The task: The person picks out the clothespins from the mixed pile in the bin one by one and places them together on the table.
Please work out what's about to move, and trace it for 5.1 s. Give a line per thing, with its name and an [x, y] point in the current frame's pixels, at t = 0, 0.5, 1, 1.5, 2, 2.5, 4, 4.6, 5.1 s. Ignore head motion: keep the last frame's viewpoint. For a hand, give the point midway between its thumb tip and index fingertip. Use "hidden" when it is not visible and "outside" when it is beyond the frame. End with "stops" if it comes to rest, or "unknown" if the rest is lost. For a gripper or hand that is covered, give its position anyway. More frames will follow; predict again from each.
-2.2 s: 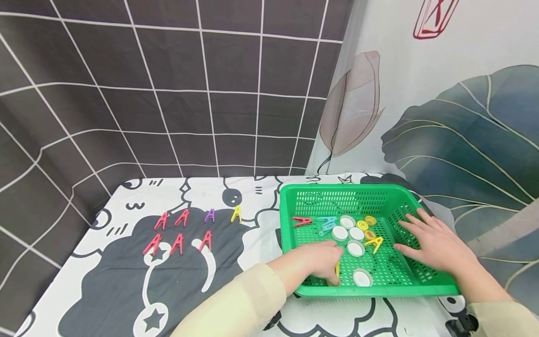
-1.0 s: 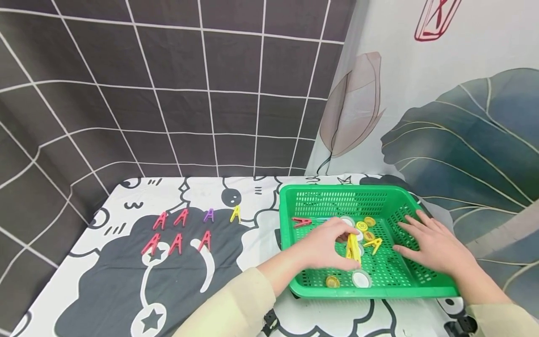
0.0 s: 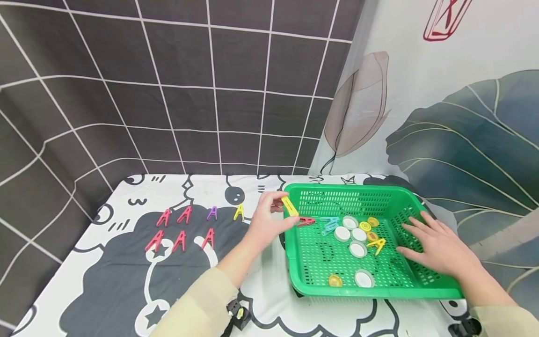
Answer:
yellow clothespin: [290, 207] [251, 219] [246, 234] [244, 239] stops
left hand: [297, 207] [256, 218] [250, 234] [247, 238] [243, 235] [247, 229] [332, 213] [336, 214] [335, 219]

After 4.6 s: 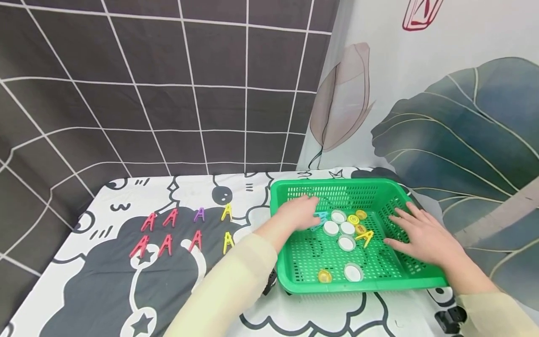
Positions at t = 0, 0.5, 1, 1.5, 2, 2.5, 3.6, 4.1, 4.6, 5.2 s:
red clothespin: hidden hidden hidden hidden hidden hidden [320, 231] [326, 221] [327, 201] [298, 188]
left hand: [324, 209] [323, 215] [319, 223] [318, 233] [317, 234] unknown

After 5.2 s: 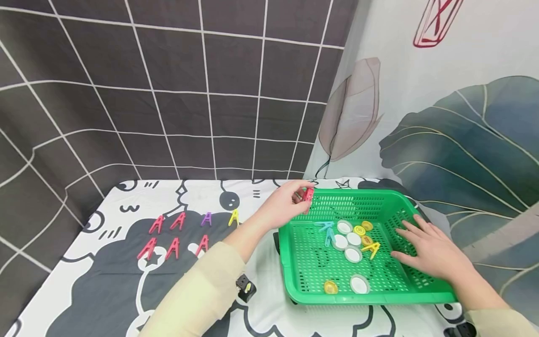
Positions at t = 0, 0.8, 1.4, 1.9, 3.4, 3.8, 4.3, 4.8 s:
red clothespin: [307, 196] [254, 197] [204, 205] [158, 231] [144, 274] [140, 277] [138, 279] [137, 281]
left hand: [316, 195] [262, 199] [211, 205] [165, 231] [155, 272] [152, 274] [149, 275] [144, 253]

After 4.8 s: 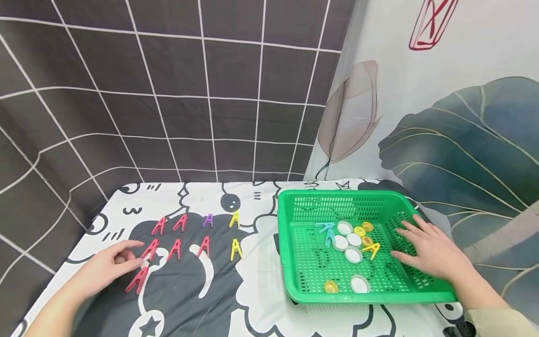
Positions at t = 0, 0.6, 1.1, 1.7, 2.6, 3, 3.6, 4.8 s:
left hand: [146, 254] [198, 231] [251, 222] [302, 228] [347, 228] [350, 205] [367, 193] [352, 215]

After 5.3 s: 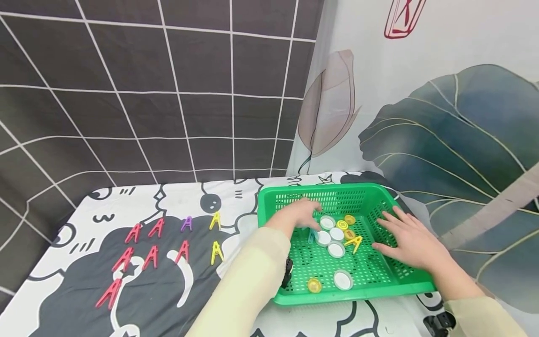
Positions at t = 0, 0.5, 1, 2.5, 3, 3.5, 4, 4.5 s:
light blue clothespin: hidden [312, 224] [312, 225] [320, 230] [329, 225] [338, 217] [328, 205] [303, 190]
left hand: [326, 221] [318, 230] [316, 230] [321, 238] [333, 233] [347, 223] [339, 209] [315, 194]

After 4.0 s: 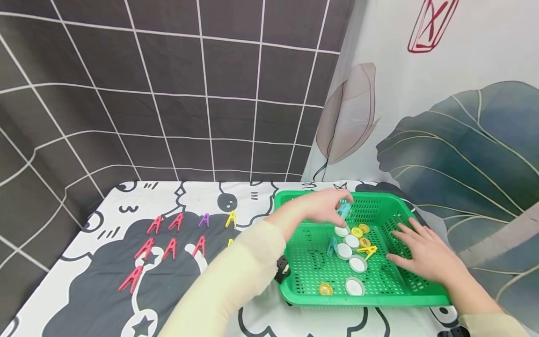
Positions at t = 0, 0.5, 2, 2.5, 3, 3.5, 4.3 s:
light blue clothespin: [344, 210] [320, 194] [214, 218] [188, 239] [170, 253] [164, 269] [163, 276]
left hand: [355, 215] [331, 199] [221, 219] [196, 239] [180, 254] [175, 270] [174, 281]

